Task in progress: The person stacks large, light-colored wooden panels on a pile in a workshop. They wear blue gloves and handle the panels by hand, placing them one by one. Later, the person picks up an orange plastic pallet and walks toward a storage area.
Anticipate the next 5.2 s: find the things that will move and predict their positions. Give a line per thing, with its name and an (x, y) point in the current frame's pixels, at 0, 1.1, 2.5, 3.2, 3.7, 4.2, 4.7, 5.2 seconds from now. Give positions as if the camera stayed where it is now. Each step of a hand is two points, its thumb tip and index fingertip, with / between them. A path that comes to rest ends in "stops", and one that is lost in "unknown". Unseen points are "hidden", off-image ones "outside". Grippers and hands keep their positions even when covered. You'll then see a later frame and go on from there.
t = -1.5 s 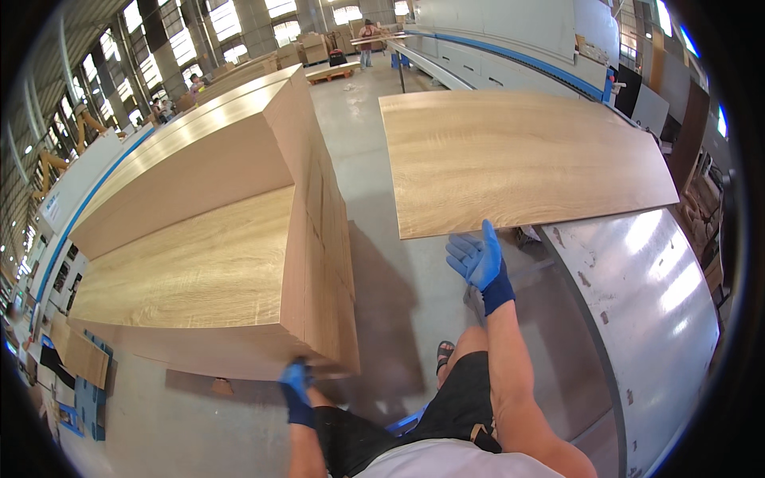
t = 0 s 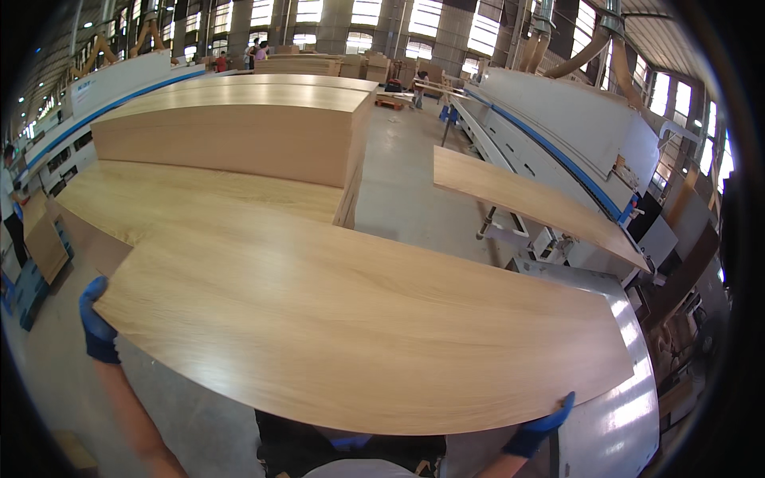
light oak wooden panel: (359, 323) (216, 227) (211, 214) stops
left hand: (91, 283)/(99, 278) (112, 222)/(111, 227) (113, 225)/(118, 235) (116, 224)/(121, 233) (114, 222)/(117, 228) (110, 224)/(109, 226) (218, 372)/(228, 375) (322, 395)/(326, 394)
right hand: (571, 390)/(562, 371) (317, 268)/(328, 287) (383, 381)/(369, 385) (383, 409)/(372, 408) (383, 409)/(372, 406) (390, 396)/(376, 395) (496, 286)/(479, 280) (494, 274)/(478, 271)

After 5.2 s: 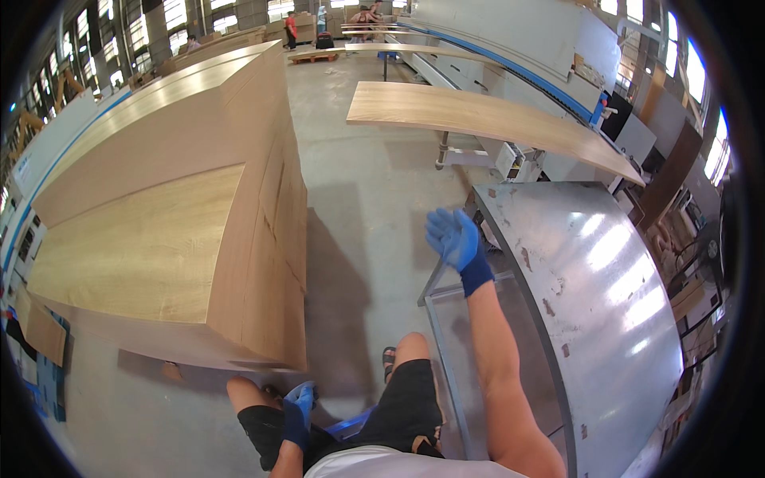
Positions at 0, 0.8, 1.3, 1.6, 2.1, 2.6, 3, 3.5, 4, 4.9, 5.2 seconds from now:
light oak wooden panel: (496, 119) (496, 119) (496, 119) (496, 119) (496, 119) (496, 119) (496, 119) (519, 228) (494, 245) (161, 294) (128, 289)
left hand: (308, 388)/(314, 385) (339, 395)/(342, 398) (332, 395)/(337, 398) (332, 395)/(336, 398) (346, 409)/(348, 410) (362, 423)/(363, 426) (350, 334)/(366, 342) (379, 308)/(376, 320) (299, 340)/(301, 372) (54, 345)/(65, 346) (104, 353)/(109, 354)
right hand: (459, 212)/(440, 211) (440, 407)/(433, 415) (444, 418)/(439, 424) (454, 429)/(450, 435) (455, 430)/(451, 436) (393, 386)/(391, 393) (459, 398)/(455, 399) (536, 285)/(508, 288) (572, 294)/(545, 285) (266, 423)/(257, 416) (368, 282)/(366, 281)

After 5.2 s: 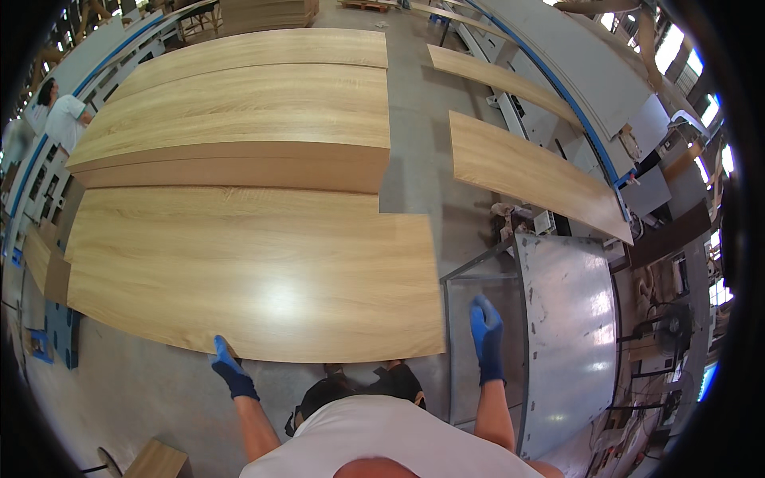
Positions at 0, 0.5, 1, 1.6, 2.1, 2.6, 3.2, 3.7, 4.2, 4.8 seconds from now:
light oak wooden panel: (257, 287) (233, 246) (228, 247) (241, 243) (241, 243) (241, 243) (241, 243) hidden hidden hidden
light oak wooden panel: (544, 176) (544, 176) (544, 176) (544, 176) (539, 271) (537, 285) (376, 315) (273, 280) (233, 251) (243, 240)
left hand: (212, 335)/(208, 331) (180, 291)/(180, 290) (180, 288)/(179, 288) (260, 332)/(276, 332) (404, 325)/(403, 325) (450, 337)/(449, 330) (165, 321)/(168, 329) (213, 324)/(195, 326) (172, 285)/(161, 291) (163, 277)/(171, 290)
right hand: (464, 313)/(459, 308) (361, 297)/(372, 294) (361, 297)/(374, 295) (494, 272)/(476, 266) (492, 316)/(482, 307) (497, 350)/(488, 338) (496, 359)/(486, 346) (463, 324)/(461, 324) (380, 287)/(379, 287) (364, 279)/(373, 292)

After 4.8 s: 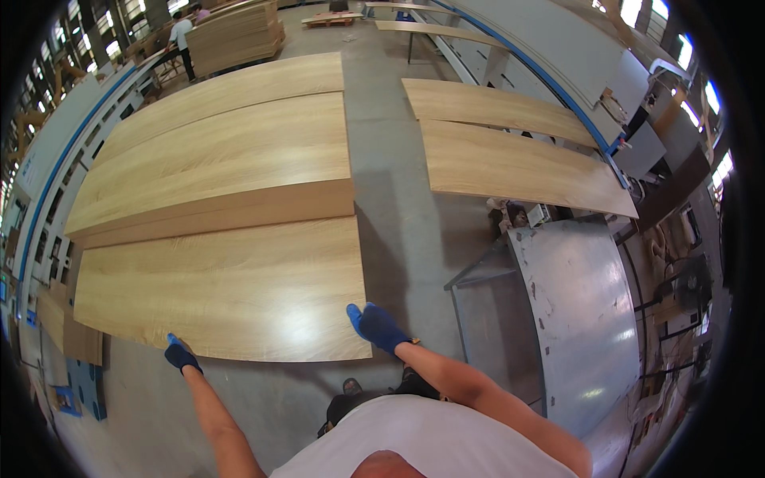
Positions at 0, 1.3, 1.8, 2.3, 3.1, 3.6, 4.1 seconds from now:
light oak wooden panel: (528, 167) (532, 280) (503, 288) (344, 322) (213, 294) (213, 294) (218, 286)
left hand: (168, 332)/(177, 342) (432, 337)/(440, 334) (409, 356)/(405, 345) (141, 360)/(137, 367) (170, 334)/(160, 345) (170, 336)/(160, 347) (172, 338)/(176, 344)
right hand: (349, 307)/(363, 317) (495, 338)/(484, 328) (542, 349)/(529, 338) (477, 365)/(459, 356) (357, 324)/(364, 319) (358, 324)/(368, 325) (457, 280)/(443, 279)

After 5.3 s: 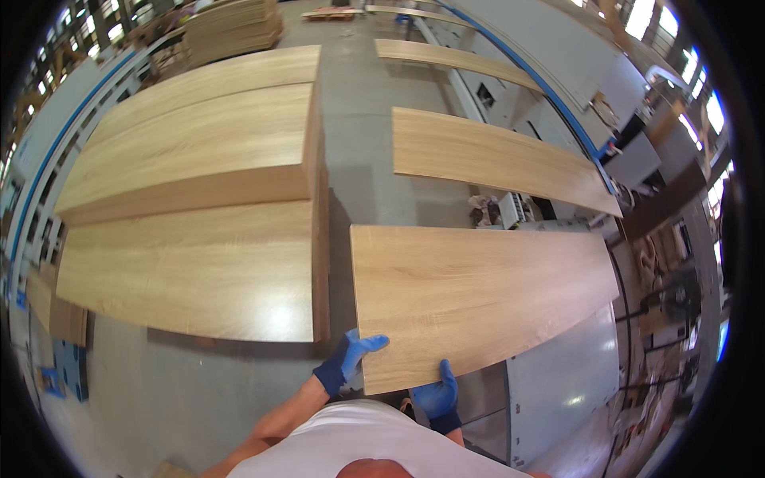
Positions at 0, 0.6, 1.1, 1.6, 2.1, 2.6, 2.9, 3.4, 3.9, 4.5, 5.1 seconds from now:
light oak wooden panel: (484, 299) (305, 316) (219, 302) (182, 276) (186, 274) (191, 269) (191, 269) (191, 269) (191, 269) (191, 269) hidden
light oak wooden panel: (504, 158) (504, 158) (504, 158) (504, 158) (504, 158) (504, 158) (514, 234) (494, 280) (465, 285) (290, 293) (187, 281)
left hand: (385, 341)/(388, 330) (127, 324)/(124, 328) (170, 345)/(161, 349) (150, 314)/(144, 319) (142, 311)/(141, 321) (182, 334)/(191, 326) (330, 355)/(333, 355) (379, 329)/(380, 326) (371, 319)/(373, 317) (98, 309)/(91, 309) (163, 328)/(158, 328)
right hand: (449, 362)/(433, 349) (463, 360)/(450, 348) (455, 330)/(465, 318) (319, 294)/(321, 291) (302, 292)/(321, 296) (420, 293)/(407, 296) (472, 277)/(456, 272) (441, 355)/(429, 349) (499, 350)/(482, 338) (354, 394)/(340, 383) (364, 307)/(363, 305)

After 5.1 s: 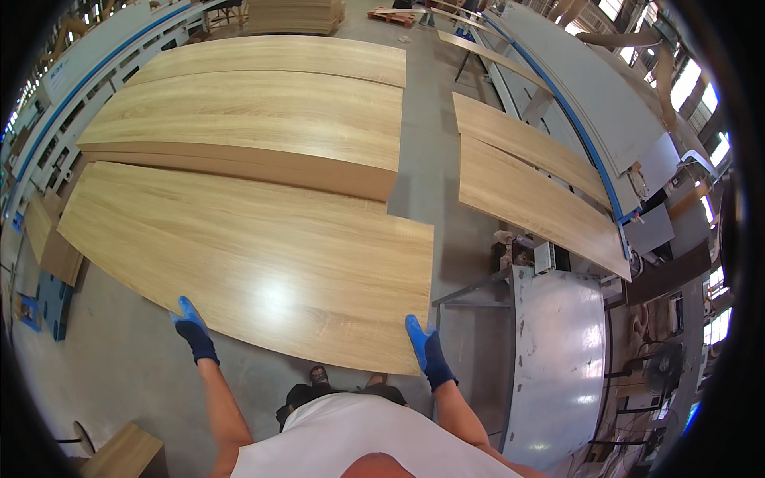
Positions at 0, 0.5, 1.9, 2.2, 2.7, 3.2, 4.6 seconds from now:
light oak wooden panel: (251, 263) (236, 243) (244, 245) (244, 245) (244, 245) (244, 245) hidden
light oak wooden panel: (547, 203) (547, 203) (543, 292) (532, 325) (518, 320) (340, 318) (222, 246)
left hand: (181, 296)/(174, 295) (149, 273)/(148, 277) (368, 347)/(363, 343) (417, 344)/(410, 340) (421, 337)/(417, 333) (108, 279)/(104, 276) (133, 268)/(133, 274)
right hand: (414, 321)/(409, 318) (356, 294)/(366, 297) (504, 328)/(494, 317) (478, 371)/(467, 360) (509, 383)/(496, 368) (480, 375)/(466, 362) (358, 295)/(372, 289)

